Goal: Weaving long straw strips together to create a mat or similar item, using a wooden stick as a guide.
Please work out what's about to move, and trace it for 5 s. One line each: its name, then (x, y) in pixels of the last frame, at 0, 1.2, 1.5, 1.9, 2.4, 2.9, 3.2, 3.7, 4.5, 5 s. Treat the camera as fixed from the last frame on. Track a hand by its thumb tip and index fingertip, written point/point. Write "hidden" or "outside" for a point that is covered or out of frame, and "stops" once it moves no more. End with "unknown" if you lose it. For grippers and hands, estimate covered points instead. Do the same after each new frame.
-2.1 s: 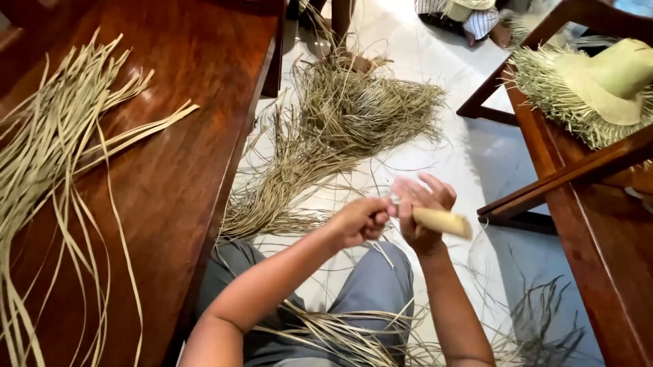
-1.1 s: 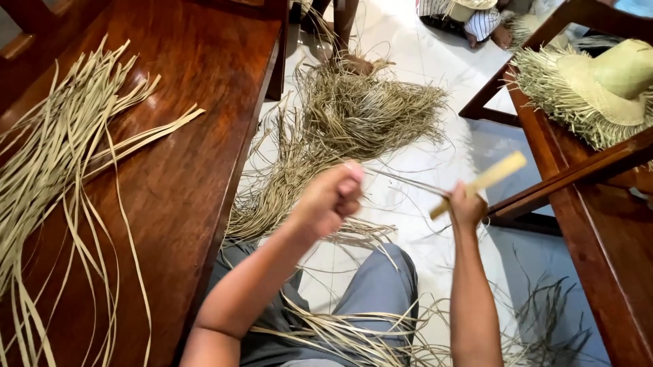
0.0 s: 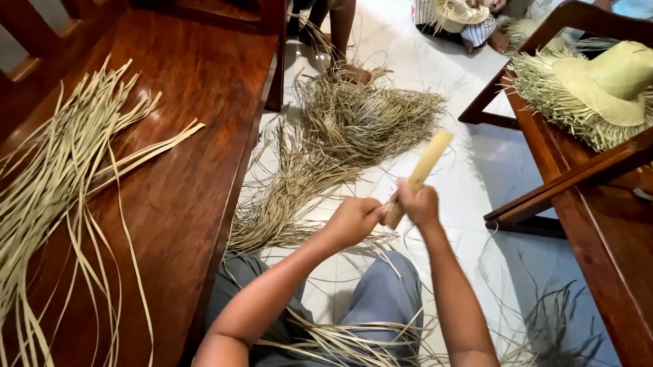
flat wooden stick: (418, 178) (397, 170) (416, 172) (461, 203) (476, 213) (424, 212) (476, 194) (473, 224) (398, 213) (480, 231)
single straw strip: (388, 207) (347, 192) (361, 209) (382, 212) (307, 179) (374, 218) (376, 194) (337, 223) (370, 236) (341, 201)
left hand: (382, 211)/(380, 224) (394, 207)/(390, 215) (391, 212)/(392, 229) (354, 210)/(366, 229) (343, 185)/(348, 198) (373, 218)/(375, 232) (340, 195)/(345, 212) (337, 232)/(325, 242) (367, 239)/(363, 246) (200, 181)/(209, 205)
right hand: (394, 184)/(397, 201) (388, 181)/(403, 204) (398, 178)/(405, 202) (446, 202)/(456, 218) (453, 209)/(448, 225) (389, 200)/(384, 213) (455, 193)/(458, 206) (454, 220)/(440, 235) (376, 221)/(377, 233) (467, 228)/(472, 246)

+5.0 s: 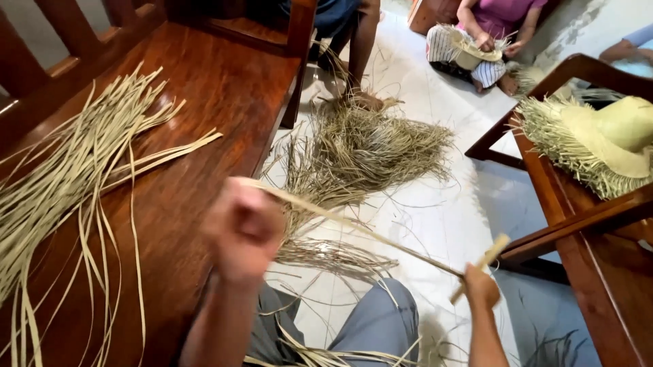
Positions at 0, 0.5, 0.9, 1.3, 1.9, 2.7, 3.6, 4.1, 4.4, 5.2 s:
flat wooden stick: (481, 268) (428, 280) (452, 227) (498, 266) (404, 233) (470, 255) (450, 257) (459, 265) (403, 267) (473, 301)
single straw strip: (352, 224) (386, 246) (392, 245) (366, 184) (382, 246) (369, 242) (392, 247) (318, 200) (386, 266) (387, 301)
left hand: (241, 189)/(247, 211) (377, 243)/(372, 251) (378, 242)/(381, 250) (333, 203)/(352, 209) (383, 253)/(375, 257) (272, 171)/(279, 185) (367, 239)/(376, 254) (345, 226)/(339, 228) (372, 276)/(378, 281) (371, 289)/(371, 301)
right hand: (469, 265)/(472, 283) (409, 253)/(403, 237) (423, 222)/(423, 236) (484, 261)/(478, 272) (385, 232)/(388, 251) (466, 261)/(466, 275) (437, 256)/(444, 272) (451, 277)/(443, 273) (406, 254)/(381, 261) (430, 339)/(423, 336)

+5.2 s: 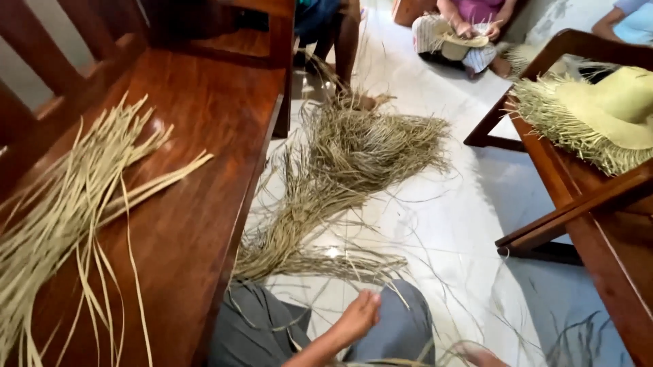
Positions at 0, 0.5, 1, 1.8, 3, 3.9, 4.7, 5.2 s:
flat wooden stick: (484, 298) (539, 318) (479, 323) hidden hidden outside outside (336, 361)
single straw strip: (398, 306) (464, 327) (435, 362) hidden hidden hidden hidden hidden
small bundle of straw strips: outside outside outside outside outside outside (365, 232) (338, 246)
left hand: (378, 296)/(379, 308) (418, 338)/(410, 346) outside (331, 282)/(331, 279) (415, 356)/(407, 327) outside (375, 238)/(381, 235) (348, 236)/(356, 242)
right hand: (449, 341)/(441, 338) (516, 306)/(508, 297) (469, 335)/(466, 318) (437, 291)/(437, 287) unknown

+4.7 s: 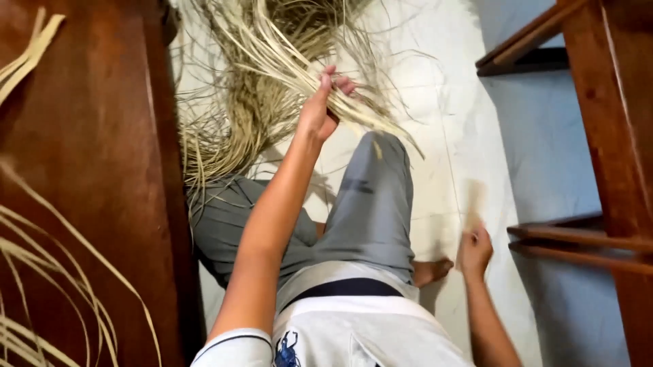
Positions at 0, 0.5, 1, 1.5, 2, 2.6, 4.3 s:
flat wooden stick: (472, 219) (313, 216) stops
small bundle of straw strips: (301, 71) (285, 96) (269, 95) (242, 86) (242, 87) (246, 91) (4, 316)
left hand: (326, 77)/(334, 71) (293, 83)/(305, 88) (286, 83)/(301, 84) (276, 78)/(275, 63) (275, 81)/(272, 63) (296, 90)/(300, 81) outside
right hand: (463, 241)/(469, 226) (364, 159)/(389, 119) (380, 121)/(394, 82) (328, 134)/(331, 123) (332, 133)/(338, 122) (348, 121)/(352, 69) outside

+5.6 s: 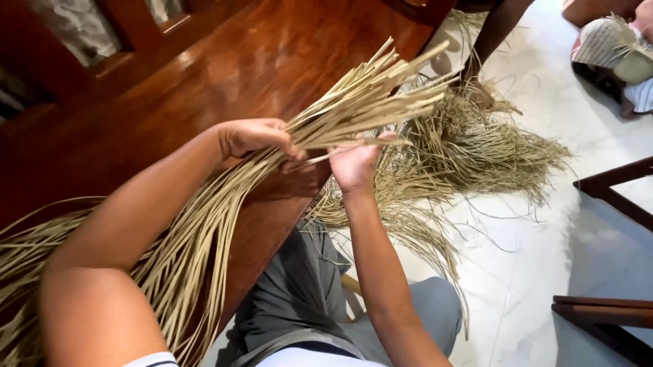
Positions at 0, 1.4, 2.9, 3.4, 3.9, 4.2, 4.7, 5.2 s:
large bundle of straw strips: (240, 183) (318, 228) (317, 292) (323, 295) (324, 294) (319, 303) stops
left hand: (293, 148)/(294, 156) (170, 163)/(178, 113) (463, 212)/(473, 223) (467, 240)/(462, 235) (451, 198)/(453, 209) (477, 237)/(470, 216) (473, 224)/(466, 216) (481, 226)/(476, 217)
right hand: (400, 130)/(360, 124) (510, 177)/(511, 156) (448, 238)/(457, 237) (451, 242)/(460, 241) (467, 242)/(463, 235) (443, 244)/(452, 245) (468, 245)/(470, 242) (461, 247)/(463, 245)

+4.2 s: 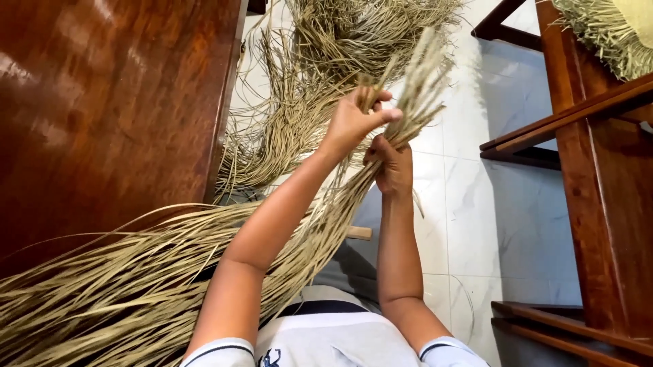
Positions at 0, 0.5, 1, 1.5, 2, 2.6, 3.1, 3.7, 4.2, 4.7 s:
left hand: (401, 120)/(388, 101) (394, 108)/(385, 103) (400, 108)/(393, 100) (376, 88)/(376, 102) (388, 94)/(381, 100) (400, 116)/(391, 97) (389, 104)/(383, 100) (390, 111)/(383, 106) (383, 111)/(377, 106) (384, 109)/(377, 102)
right hand: (374, 141)/(382, 137) (396, 131)/(398, 127) (390, 137)/(393, 133) (395, 133)/(399, 132) (400, 132)/(392, 125) (382, 138)/(397, 140) (392, 136)/(404, 139) (394, 131)/(405, 136) (404, 132)/(415, 139) (395, 130)/(409, 140)

